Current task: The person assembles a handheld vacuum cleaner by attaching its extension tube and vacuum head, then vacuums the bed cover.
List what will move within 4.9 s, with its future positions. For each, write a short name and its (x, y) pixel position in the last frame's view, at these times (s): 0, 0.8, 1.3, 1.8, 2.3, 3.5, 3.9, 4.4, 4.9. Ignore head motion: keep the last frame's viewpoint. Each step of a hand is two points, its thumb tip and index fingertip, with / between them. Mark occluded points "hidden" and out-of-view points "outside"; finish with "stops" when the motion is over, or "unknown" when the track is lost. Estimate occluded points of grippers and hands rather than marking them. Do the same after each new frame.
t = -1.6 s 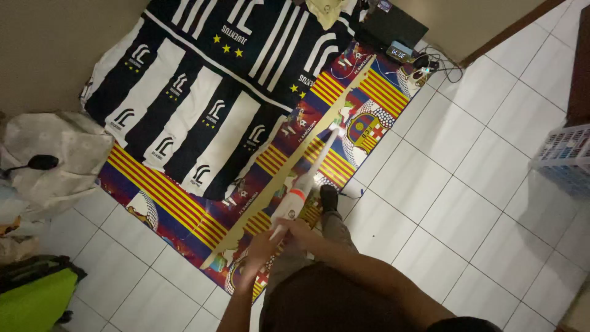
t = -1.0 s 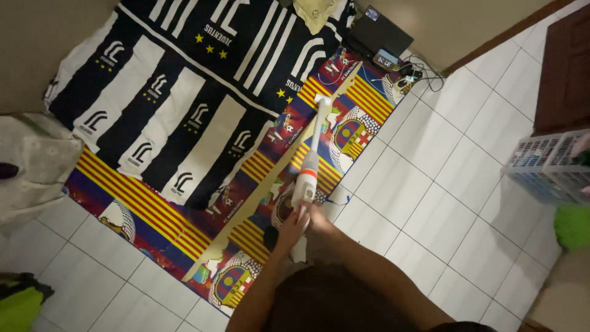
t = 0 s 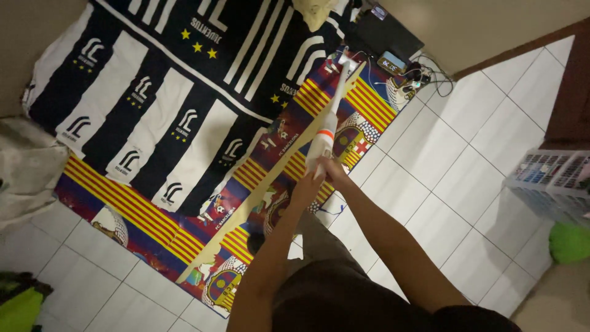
white stick vacuum cleaner with orange ring: (325, 134) (204, 262) (236, 231) (288, 163) (310, 134) (232, 245) (282, 222) (347, 171) (355, 174)
left hand: (322, 181)/(325, 172) (181, 314)/(178, 306) (216, 277)/(218, 274) (272, 201)/(267, 204) (297, 173)/(293, 174) (206, 300)/(210, 289) (257, 277)/(253, 279) (332, 216)/(326, 208) (332, 219)/(331, 212)
right hand: (319, 156)/(316, 158) (190, 284)/(199, 292) (225, 250)/(234, 256) (277, 181)/(287, 191) (304, 156)/(303, 167) (237, 250)/(222, 262) (287, 231)/(270, 236) (348, 188)/(337, 184) (354, 188)/(339, 192)

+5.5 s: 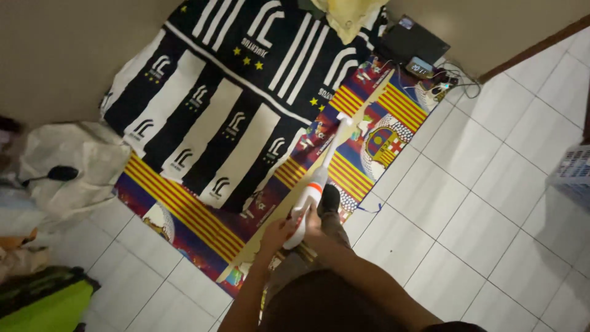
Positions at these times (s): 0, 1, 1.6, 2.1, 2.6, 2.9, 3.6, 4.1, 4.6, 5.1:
white stick vacuum cleaner with orange ring: (315, 186) (343, 161) (271, 217) (241, 248) (244, 280) (244, 309) outside outside outside outside
left hand: (294, 222)/(291, 228) (342, 206)/(335, 202) (251, 260)/(246, 257) (223, 285)/(216, 278) (225, 325)/(224, 315) outside outside outside outside outside
right hand: (315, 201)/(302, 212) (347, 172)/(340, 185) (262, 236)/(258, 238) (229, 270)/(230, 276) (232, 297)/(238, 303) (233, 330)/outside outside outside outside outside

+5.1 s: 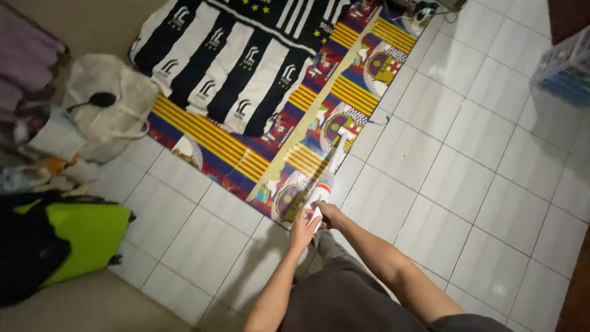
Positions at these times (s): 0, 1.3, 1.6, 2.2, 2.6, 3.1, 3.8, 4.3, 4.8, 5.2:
white stick vacuum cleaner with orange ring: (324, 187) (376, 93) (385, 64) (414, 16) (420, 1) (384, 24) (351, 93) (380, 116) (408, 165) (389, 212)
left hand: (320, 217)/(313, 213) (377, 132)/(369, 117) (384, 98)/(378, 88) (404, 57)/(402, 49) (420, 31)/(412, 33) (378, 35)/(372, 47) (353, 117)/(351, 124) (404, 144)/(395, 148) (447, 195)/(446, 200) (446, 232)/(439, 232)
right hand: (314, 202)/(312, 208) (372, 109)/(366, 119) (381, 81)/(375, 91) (413, 33)/(405, 47) (418, 19)/(412, 27) (373, 46)/(368, 54) (345, 117)/(349, 130) (377, 137)/(386, 150) (419, 188)/(424, 191) (406, 226)/(407, 229)

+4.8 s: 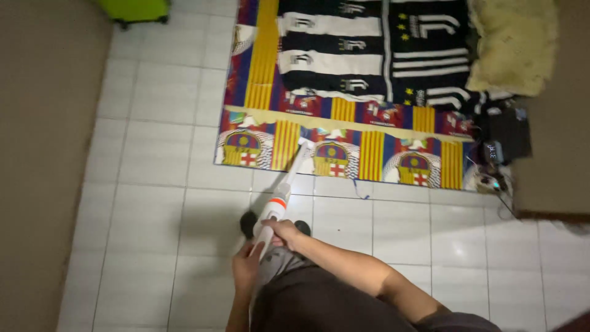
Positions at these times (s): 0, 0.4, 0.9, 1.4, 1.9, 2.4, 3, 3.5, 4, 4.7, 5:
white stick vacuum cleaner with orange ring: (278, 202) (230, 208) (215, 195) (230, 163) (235, 131) (221, 96) (218, 38) (230, 30) (242, 110) (251, 137) (248, 93)
left hand: (261, 243)/(260, 248) (227, 259)/(228, 256) (222, 244)/(225, 240) (237, 212)/(241, 210) (233, 179)/(232, 180) (215, 138)/(218, 139) (200, 89)/(201, 77) (198, 92)/(199, 83) (241, 140)/(246, 154) (264, 162)/(269, 175) (257, 113)/(263, 126)
right hand: (262, 221)/(265, 231) (227, 231)/(228, 238) (216, 218)/(222, 219) (227, 191)/(235, 191) (227, 155)/(233, 158) (215, 119)/(215, 125) (216, 67)/(216, 71) (230, 60)/(236, 57) (243, 146)/(256, 142) (251, 180)/(262, 175) (246, 134)/(257, 129)

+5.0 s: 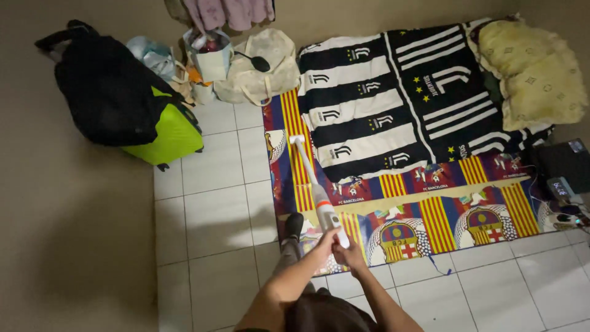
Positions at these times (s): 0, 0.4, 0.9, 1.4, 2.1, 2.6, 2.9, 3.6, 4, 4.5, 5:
white stick vacuum cleaner with orange ring: (324, 205) (300, 143) (295, 146) (313, 215) (298, 265) (281, 271) (283, 296) outside outside outside outside
left hand: (342, 225)/(348, 233) (313, 161)/(320, 166) (310, 163)/(316, 170) (328, 234)/(333, 242) (313, 290)/(318, 300) (286, 307)/(291, 301) (294, 326)/(302, 331) outside outside outside outside
right hand: (334, 246)/(340, 235) (309, 176)/(310, 172) (307, 179)/(308, 174) (328, 256)/(331, 244) (307, 310)/(310, 298) (286, 318)/(292, 308) outside outside outside outside outside

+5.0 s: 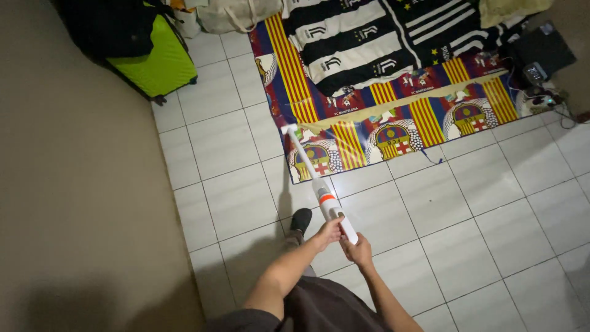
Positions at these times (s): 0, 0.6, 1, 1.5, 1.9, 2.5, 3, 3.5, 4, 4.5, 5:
white stick vacuum cleaner with orange ring: (326, 199) (334, 193) (353, 227) (390, 279) (387, 243) (376, 190) (379, 190) (396, 236) (426, 275) (432, 218) (403, 129)
left hand: (343, 214)/(348, 223) (356, 210)/(357, 217) (375, 241)/(376, 246) (422, 305)/(417, 310) (415, 273)/(411, 277) (401, 218)/(400, 222) (401, 216)/(400, 221) (422, 261)/(418, 266) (461, 307)/(454, 310) (465, 249)/(461, 248) (432, 161)/(431, 160)
right hand: (343, 237)/(349, 237) (358, 229)/(362, 230) (382, 268)/(384, 263) (418, 330)/(419, 326) (405, 290)/(405, 286) (400, 232)/(401, 228) (402, 229)/(401, 227) (422, 280)/(421, 278) (451, 325)/(450, 321) (457, 260)/(454, 257) (419, 167)/(417, 167)

